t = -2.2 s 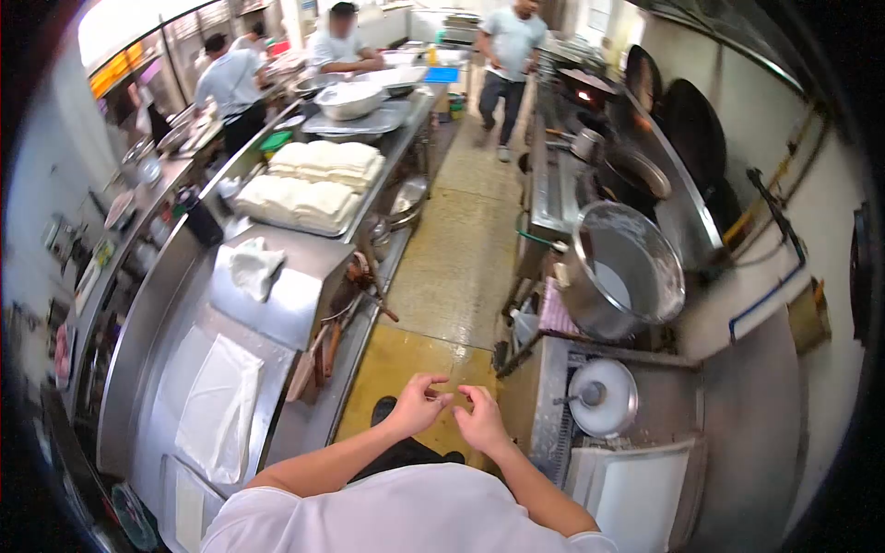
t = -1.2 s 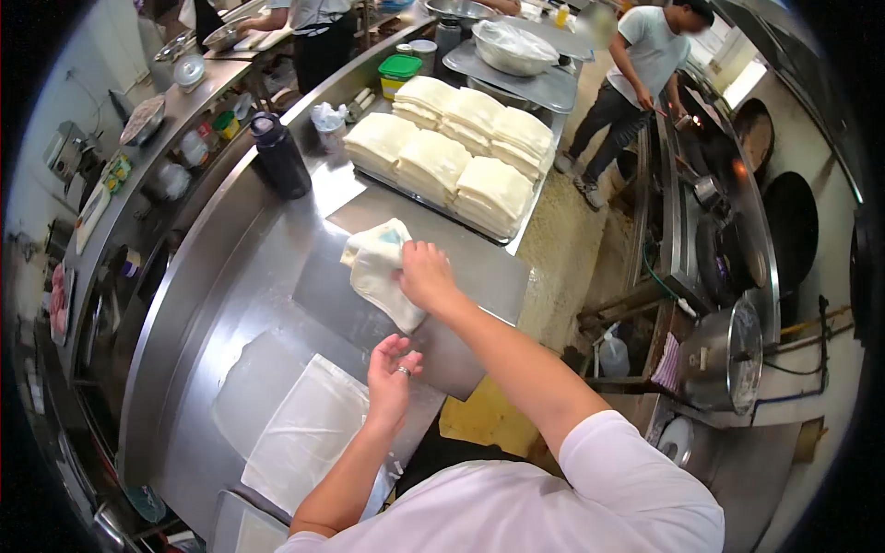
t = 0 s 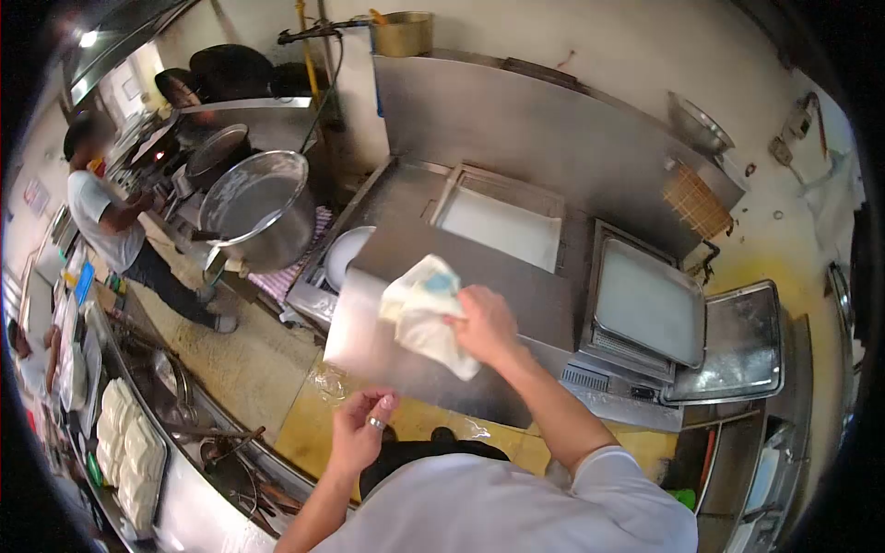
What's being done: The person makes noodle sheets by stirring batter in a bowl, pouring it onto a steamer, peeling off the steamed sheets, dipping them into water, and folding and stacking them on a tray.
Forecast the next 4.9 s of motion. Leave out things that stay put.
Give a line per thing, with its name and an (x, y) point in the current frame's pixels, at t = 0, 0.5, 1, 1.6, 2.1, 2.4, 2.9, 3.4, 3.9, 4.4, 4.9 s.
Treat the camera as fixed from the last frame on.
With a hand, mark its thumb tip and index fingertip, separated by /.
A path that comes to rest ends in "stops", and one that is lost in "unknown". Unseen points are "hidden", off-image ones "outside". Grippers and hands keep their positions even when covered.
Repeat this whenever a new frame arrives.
stainless steel steamer lid: (449, 325) (544, 267) (496, 227) (488, 232) stops
small white towel with blue patch: (429, 311) (553, 233) (507, 199) (494, 207) stops
left hand: (389, 400)/(391, 394) (413, 304)/(408, 289) (393, 262)/(391, 252) (396, 250)/(394, 242) (411, 249)/(409, 242) (422, 258)/(420, 248) (427, 294)/(421, 284) (428, 404)/(411, 394) outside/(359, 552) outside outside
right hand: (446, 317)/(460, 302) (559, 233)/(578, 227) (510, 193)/(531, 192) (497, 199)/(516, 200) (497, 199)/(512, 200) (497, 199)/(512, 199) (467, 269)/(479, 249) (437, 401)/(427, 374) (381, 526)/(357, 512) outside outside

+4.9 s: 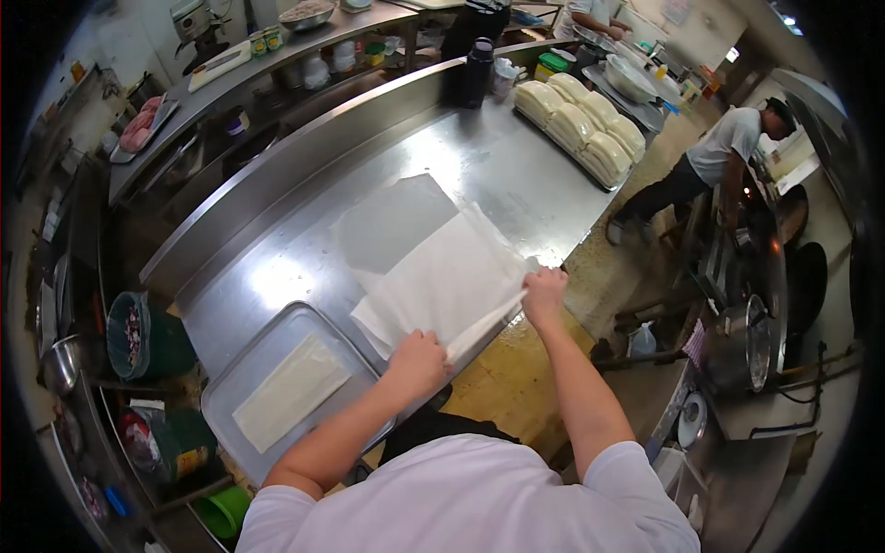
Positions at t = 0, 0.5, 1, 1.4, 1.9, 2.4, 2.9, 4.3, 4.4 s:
large white steaming cloth: (445, 283) (503, 354) (570, 445) (547, 530) outside outside outside outside outside
left hand: (454, 365)/(435, 358) (552, 440)/(536, 445) (538, 445)/(541, 445) outside unknown
right hand: (528, 286)/(526, 286) (610, 379)/(609, 378) (598, 501)/(598, 497) outside unknown

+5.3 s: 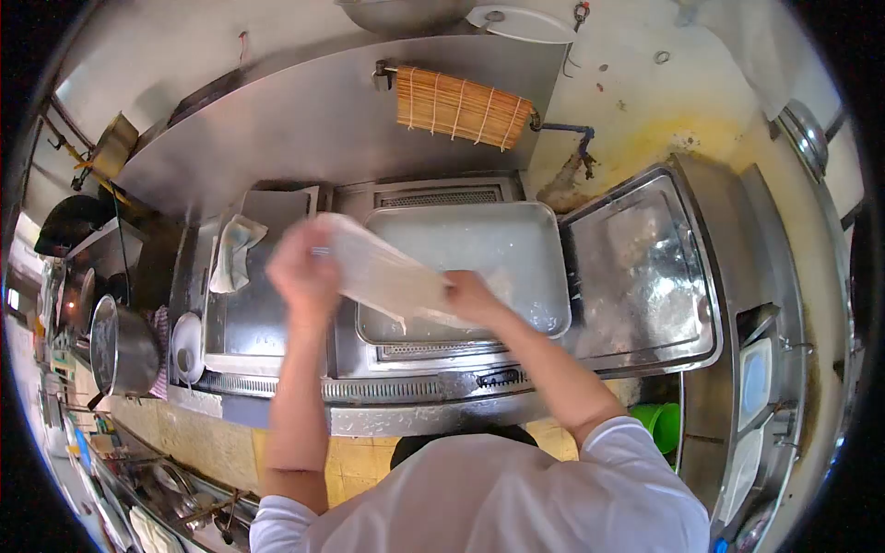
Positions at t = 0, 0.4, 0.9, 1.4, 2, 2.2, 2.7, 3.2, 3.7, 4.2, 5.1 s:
large white steaming cloth: (394, 281) (434, 303) (417, 285) (425, 301) (434, 298) (444, 310) (432, 298) (444, 320) (444, 309) stops
left hand: (322, 251)/(328, 226) (397, 324)/(397, 318) (308, 238)/(315, 217) (322, 274)/(328, 259) (383, 265)/(397, 245) (360, 283)/(372, 258) (300, 258)/(300, 264) (499, 252)/(502, 234) (366, 281)/(375, 263) (359, 297)/(360, 290) (346, 292)/(342, 295)
right hand: (453, 293)/(444, 281) (501, 307)/(500, 302) (508, 292)/(502, 287) (519, 293)/(516, 289) (475, 298)/(470, 287) (520, 296)/(515, 287) (556, 284)/(550, 279) (507, 234)/(494, 219) (515, 289)/(514, 282) (506, 295)/(510, 291) (533, 296)/(534, 298)

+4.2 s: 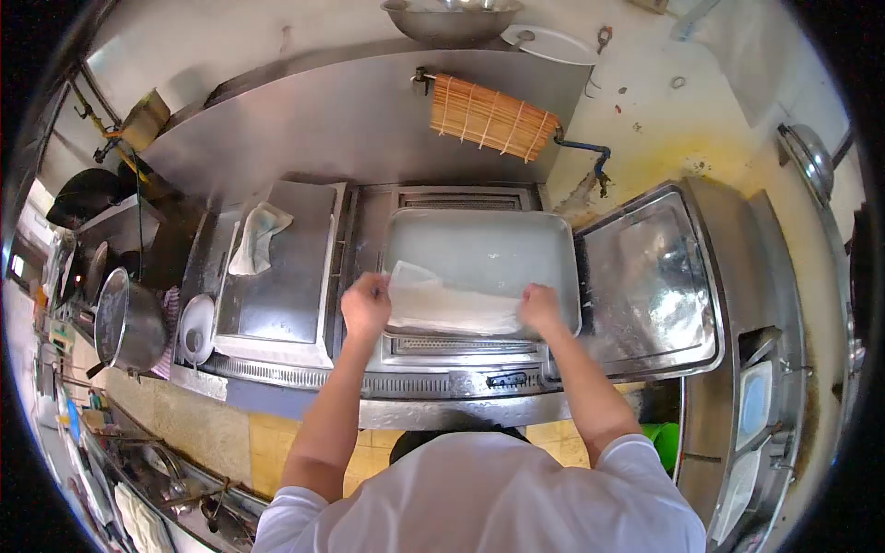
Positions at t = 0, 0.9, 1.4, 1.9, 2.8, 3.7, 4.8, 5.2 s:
large white steaming cloth: (451, 306) (456, 309) (492, 288) (471, 303) (466, 300) (472, 312) (503, 298) (516, 275)
left hand: (383, 287)/(384, 280) (370, 282)/(365, 285) (502, 242)/(512, 231) (448, 248)/(467, 233) (404, 238)/(419, 221) (471, 261)/(482, 248) (498, 282)/(492, 291) (415, 273)/(397, 273)
right hand: (521, 297)/(525, 294) (546, 300)/(547, 303) (523, 234)/(506, 226) (508, 268)/(500, 258) (527, 272)/(518, 262) (482, 269)/(476, 265) (514, 265)/(512, 267) (662, 204)/(658, 209)

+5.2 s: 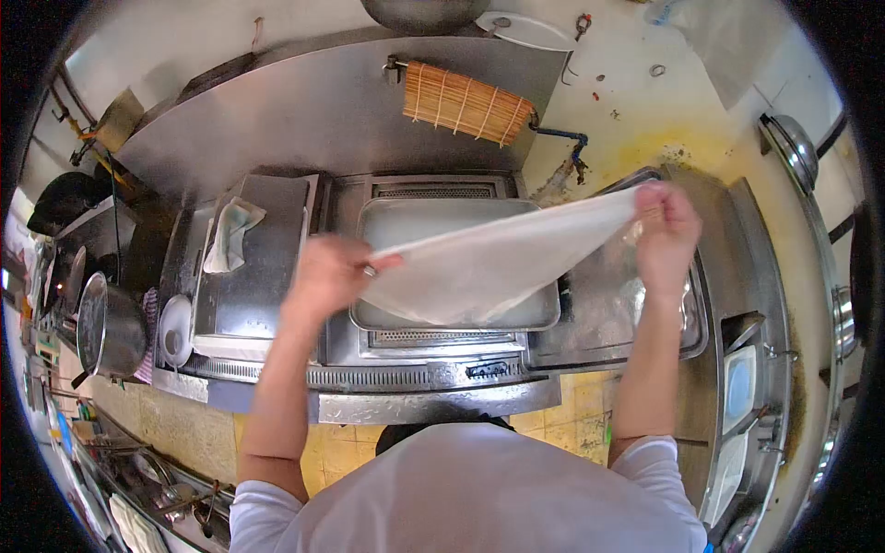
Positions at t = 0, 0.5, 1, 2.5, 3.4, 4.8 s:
large white steaming cloth: (491, 263) (468, 281) (454, 255) (444, 264) (444, 264) hidden
left hand: (387, 263)/(369, 264) (335, 238)/(331, 238) (393, 294)/(398, 276) (418, 406)/(388, 389) (269, 520)/(261, 517) outside
right hand: (642, 188)/(637, 194) (612, 240)/(611, 245) (511, 296)/(509, 275) (443, 393)/(434, 377) (262, 509)/(250, 504) outside

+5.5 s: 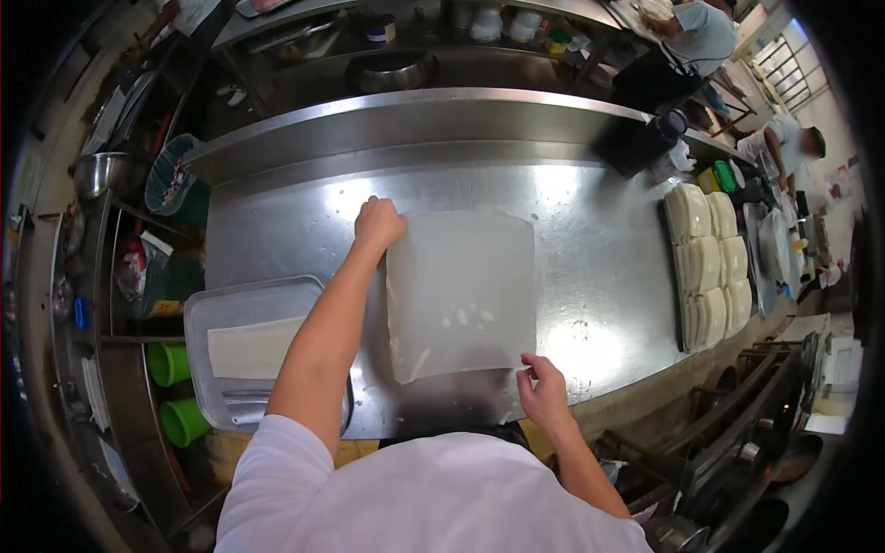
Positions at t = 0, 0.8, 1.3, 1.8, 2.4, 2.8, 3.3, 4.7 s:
translucent steamed noodle sheet: (460, 293) (461, 292) (457, 292) (459, 301) (461, 296) (461, 295) (462, 316) (459, 320)
left hand: (400, 218)/(387, 213) (412, 225)/(402, 219) (414, 227)/(400, 221) (416, 224)/(407, 224) (414, 220)/(403, 220) (409, 226)/(401, 224) (390, 331)/(390, 323) (411, 283)/(400, 276)
right hand: (523, 374)/(526, 357) (541, 367)/(543, 351) (523, 312)/(524, 296) (444, 225)/(434, 220) (518, 222)/(515, 222) (530, 228)/(530, 229) (530, 328)/(530, 314) (435, 267)/(431, 248)

